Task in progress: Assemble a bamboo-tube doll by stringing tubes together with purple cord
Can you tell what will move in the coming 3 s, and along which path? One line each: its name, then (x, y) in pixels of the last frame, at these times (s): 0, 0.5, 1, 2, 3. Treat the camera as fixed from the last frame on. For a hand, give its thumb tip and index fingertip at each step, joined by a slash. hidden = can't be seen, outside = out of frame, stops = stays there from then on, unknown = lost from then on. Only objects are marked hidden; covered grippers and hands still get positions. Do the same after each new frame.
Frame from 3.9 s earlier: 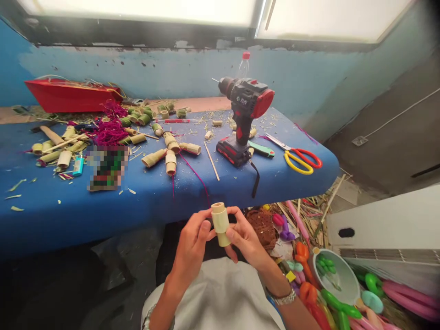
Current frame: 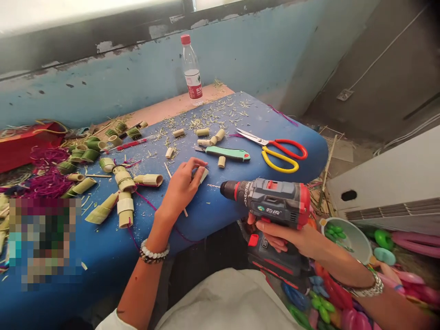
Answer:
pale bamboo tube: (203, 175) (196, 182) stops
gray and red cordless drill: (275, 220) (264, 213) (259, 211) (257, 212) (254, 207)
left hand: (204, 168)/(207, 168) (205, 161)/(199, 169) (211, 159)/(199, 167) stops
right hand: (257, 221)/(250, 224) (246, 218)/(244, 223) (242, 215)/(238, 222) (239, 215)/(238, 223) (240, 213)/(246, 222)

